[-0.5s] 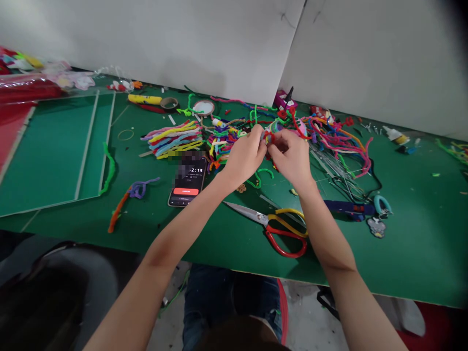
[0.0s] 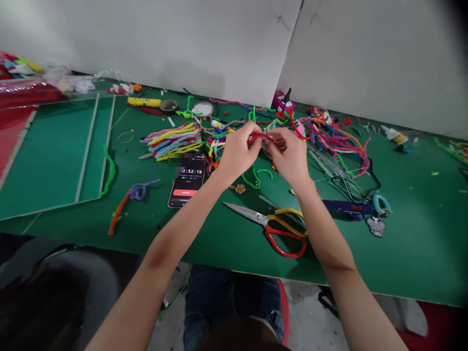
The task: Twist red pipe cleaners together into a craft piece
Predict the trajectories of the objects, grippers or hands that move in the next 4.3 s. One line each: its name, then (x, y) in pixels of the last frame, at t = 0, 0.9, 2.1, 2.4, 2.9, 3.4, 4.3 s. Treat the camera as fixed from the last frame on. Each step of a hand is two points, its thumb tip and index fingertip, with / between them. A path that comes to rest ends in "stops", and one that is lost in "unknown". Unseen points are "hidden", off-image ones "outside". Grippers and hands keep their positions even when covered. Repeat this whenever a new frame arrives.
red and light blue pipe cleaner craft piece: (262, 138) (265, 138) (263, 145) (263, 151) (264, 153) (268, 149) (254, 173)
left hand: (259, 139)/(264, 136) (261, 141)/(261, 147) (264, 143)/(266, 146) (266, 143)/(262, 156) (275, 139)/(271, 154) (269, 143)/(265, 158) (272, 175)/(253, 194)
right hand: (268, 141)/(264, 139) (268, 140)/(268, 140) (267, 141)/(268, 140) (268, 136)/(265, 138) (271, 136)/(266, 140) (271, 136)/(270, 145) (257, 152)/(258, 160)

